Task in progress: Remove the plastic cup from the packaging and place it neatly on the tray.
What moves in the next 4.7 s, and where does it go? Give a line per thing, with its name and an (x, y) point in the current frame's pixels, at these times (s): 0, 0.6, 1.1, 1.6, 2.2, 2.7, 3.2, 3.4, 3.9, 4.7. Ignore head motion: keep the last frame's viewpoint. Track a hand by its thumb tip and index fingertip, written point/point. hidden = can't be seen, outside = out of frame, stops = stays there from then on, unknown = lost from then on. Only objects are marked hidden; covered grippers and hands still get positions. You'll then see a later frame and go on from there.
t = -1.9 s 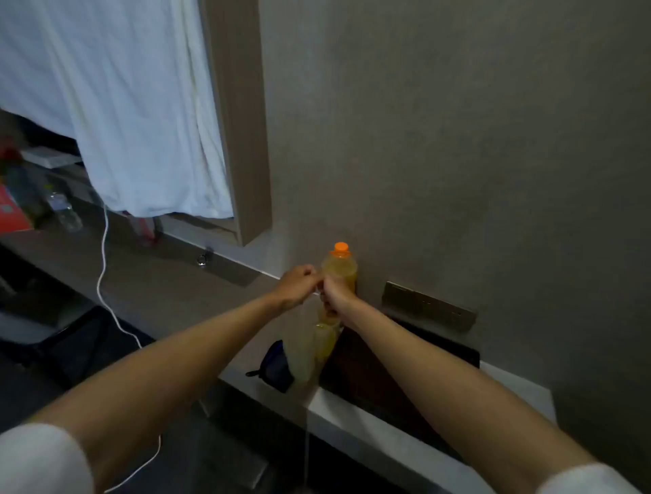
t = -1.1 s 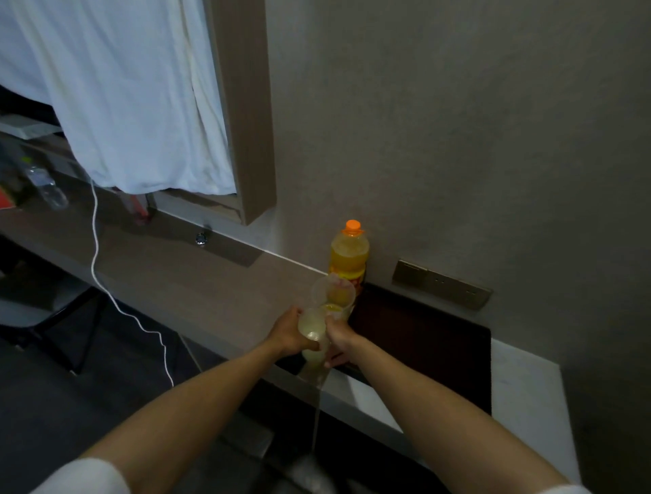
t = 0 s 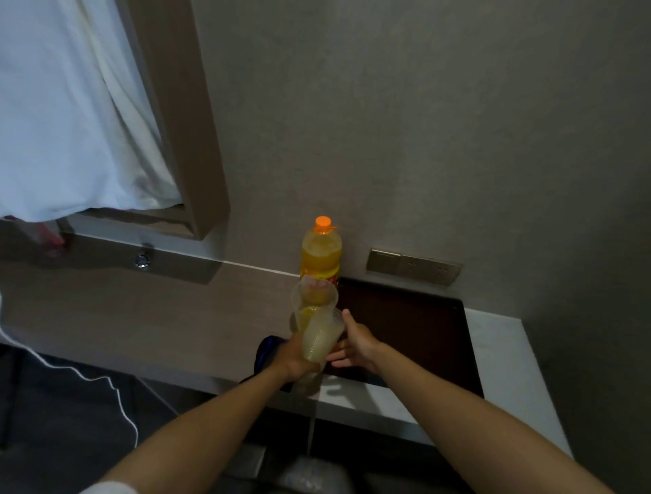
stack of clear plastic cups: (318, 341) (338, 325) (347, 314) (354, 304) (318, 310) (310, 298) (305, 295) (305, 294) (312, 288) (324, 288)
clear plastic cup: hidden hidden hidden hidden (363, 260) (351, 283) (346, 283) (345, 282) (350, 279) (350, 279)
left hand: (323, 370)/(315, 337) (353, 342)/(334, 304) (378, 301)/(364, 256) (375, 283)/(364, 248) (332, 279)/(321, 251) (316, 266)/(305, 244) (315, 264)/(300, 249) (314, 263)/(300, 247) (323, 257)/(315, 246) (342, 254)/(335, 233)
right hand: (342, 311)/(333, 327) (379, 285)/(361, 308) (376, 263)/(366, 278) (372, 241)/(367, 260) (371, 238)/(369, 249) (345, 280)/(359, 266) (340, 282)/(356, 271) (338, 280)/(356, 269) (351, 267)/(362, 265) (331, 227)/(351, 243)

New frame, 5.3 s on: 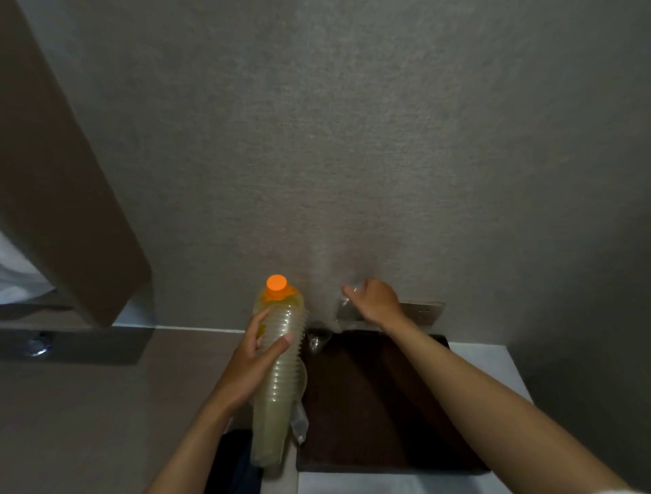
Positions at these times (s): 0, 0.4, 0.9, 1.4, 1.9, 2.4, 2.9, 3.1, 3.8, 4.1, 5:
stack of clear plastic cups: (277, 385) (280, 377) (281, 383) (279, 388) (289, 392) (293, 378) (302, 368) (302, 370) (302, 368) (303, 364) (309, 371)
clear plastic cup: (350, 306) (350, 346) (342, 346) (346, 341) stops
clear plastic cup: hidden hidden hidden hidden hidden hidden (363, 321) (381, 321) (381, 343) stops
left hand: (290, 339)/(279, 311) (288, 332)/(273, 304) (288, 339)/(271, 313) (288, 345)/(271, 318) (304, 344)/(290, 323) (324, 347)/(318, 314) (345, 352)/(344, 314) (341, 350)/(334, 311) (339, 343)/(330, 311) (340, 339)/(330, 308) (349, 349)/(338, 316)
right hand: (343, 283)/(353, 300) (338, 338)/(358, 324) (333, 347)/(358, 325) (336, 343)/(364, 324) (339, 329)/(358, 312) (318, 299)/(324, 319) (368, 305)/(362, 323) (395, 304)/(391, 321) (373, 349)/(388, 326) (371, 349)/(386, 329) (376, 326)/(380, 330)

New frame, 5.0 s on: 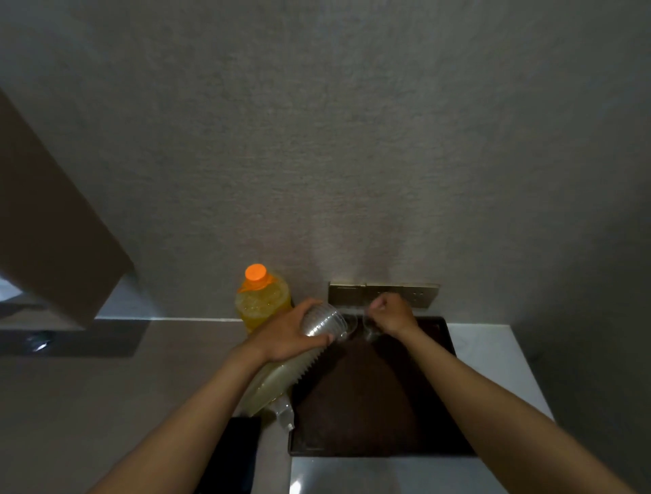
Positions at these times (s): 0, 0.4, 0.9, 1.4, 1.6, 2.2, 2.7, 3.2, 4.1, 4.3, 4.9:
stack of clear plastic cups: (291, 362) (287, 364) (287, 365) (287, 369) (291, 368) (300, 365) (297, 359) (301, 360) (294, 372) (290, 379) (296, 397)
clear plastic cup: hidden hidden hidden (372, 312) (392, 332) (403, 336) (401, 331) (402, 329) hidden hidden hidden
left hand: (331, 338)/(323, 303) (329, 342)/(320, 307) (330, 346)/(325, 310) (333, 352)/(327, 318) (337, 350)/(329, 317) (341, 344)/(332, 310) (338, 340)/(332, 312) (347, 341)/(336, 312) (341, 353)/(330, 318) (338, 359)/(331, 328) (343, 372)/(331, 343)
right hand: (366, 312)/(371, 316) (327, 287)/(331, 308) (326, 304)/(328, 317) (383, 291)/(383, 306) (390, 313)/(405, 318) (395, 343)/(408, 325) (394, 337)/(408, 319) (394, 336)/(414, 310) (333, 306)/(339, 336) (331, 315)/(336, 337) (409, 317)/(414, 332)

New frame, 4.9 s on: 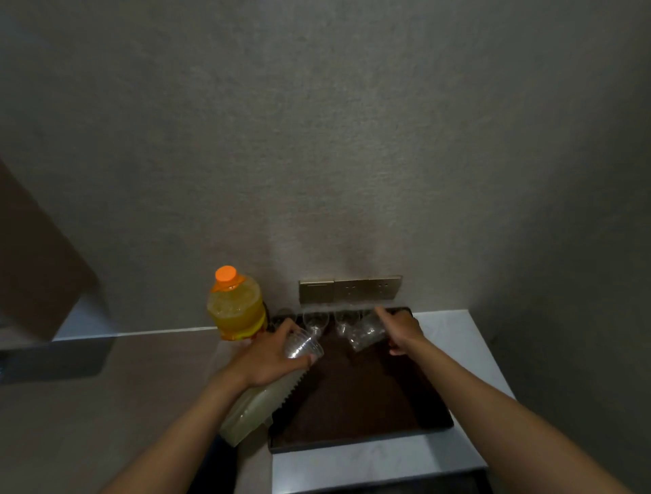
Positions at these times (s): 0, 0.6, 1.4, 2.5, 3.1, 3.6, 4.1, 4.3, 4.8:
stack of clear plastic cups: (271, 388) (285, 377) (293, 373) (247, 387) (224, 411) (211, 408) (193, 408) (189, 404) (201, 399)
clear plastic cup: (367, 331) (402, 327) (398, 318) stops
clear plastic cup: hidden hidden hidden hidden (281, 336) (290, 358) (276, 351) stops
left hand: (314, 359)/(302, 335) (324, 346)/(312, 325) (329, 339)/(317, 321) (293, 349)/(283, 324) (270, 368)/(259, 349) (253, 358)/(238, 344) (236, 357)/(226, 340) (231, 353)/(222, 337) (243, 350)/(234, 330)
right hand: (374, 306)/(381, 320) (392, 334)/(407, 317) (386, 322)/(405, 300) (276, 307)/(285, 338) (284, 304)/(293, 321) (282, 355)/(300, 340) (266, 358)/(291, 332) (264, 355)/(291, 331) (275, 339)/(293, 319)

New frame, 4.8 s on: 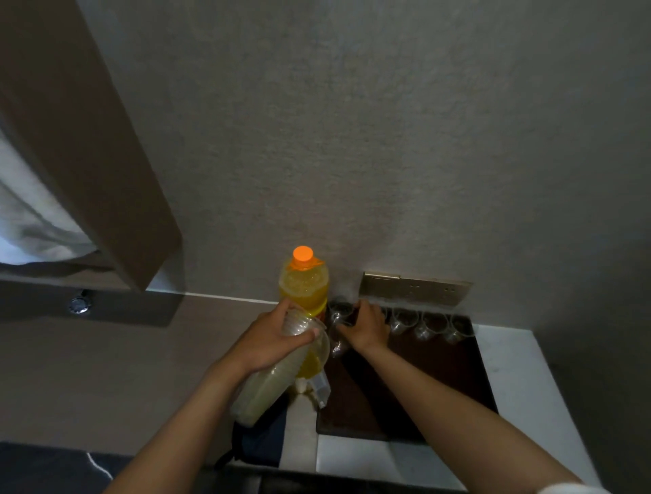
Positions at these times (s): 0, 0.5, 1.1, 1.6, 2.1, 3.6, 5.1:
stack of clear plastic cups: (275, 370) (295, 357) (312, 365) (320, 370) (346, 390) (316, 400) (326, 388)
clear plastic cup: hidden hidden hidden (393, 307) (382, 335) (378, 344) (378, 344)
left hand: (319, 331)/(307, 310) (345, 325)/(325, 304) (360, 334)/(343, 314) (366, 335)/(346, 320) (385, 351)/(363, 342) (359, 370)/(339, 352) (362, 357)/(349, 345)
right hand: (336, 325)/(353, 309) (325, 281)/(331, 309) (340, 304)/(347, 317) (395, 284)/(405, 299) (367, 347)/(379, 332) (334, 346)/(340, 362) (405, 355)/(418, 332)

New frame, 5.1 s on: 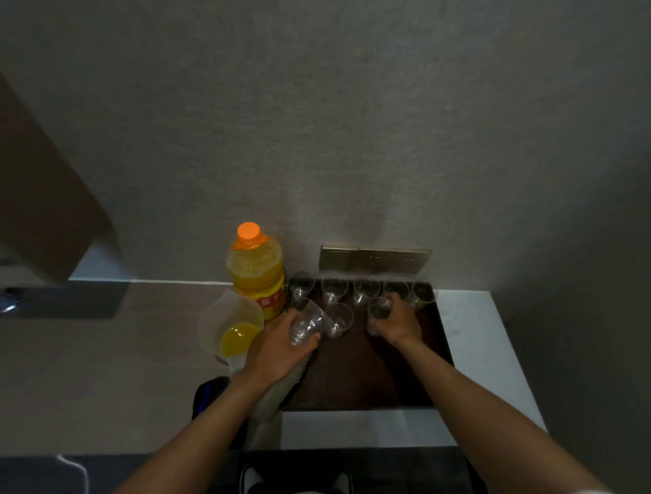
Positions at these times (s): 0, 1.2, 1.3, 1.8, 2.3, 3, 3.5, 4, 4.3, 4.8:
stack of clear plastic cups: (283, 369) (286, 370) (286, 370) (289, 369) (294, 378) (287, 384) (289, 382) (300, 368) (301, 363) (300, 359)
clear plastic cup: (379, 314) (367, 319) (367, 320) (367, 320) (367, 320) (367, 320) (367, 320) (367, 320) hidden hidden
clear plastic cup: hidden hidden hidden (322, 317) (368, 304) (399, 324) (397, 319) (398, 320) hidden hidden
left hand: (319, 334)/(306, 323) (322, 333)/(309, 324) (325, 332)/(311, 321) (331, 335)/(321, 315) (342, 337)/(324, 317) (330, 340)/(311, 324) (336, 345)/(311, 321) (337, 367)/(311, 331) (341, 362)/(320, 331) (340, 358)/(322, 325)
right hand: (367, 326)/(379, 302) (355, 311)/(375, 288) (343, 297)/(352, 308) (319, 298)/(328, 319) (375, 274)/(383, 299) (387, 332)/(405, 313) (381, 329)/(401, 306) (383, 321)/(415, 294) (334, 311)/(337, 321) (339, 309)/(342, 321)

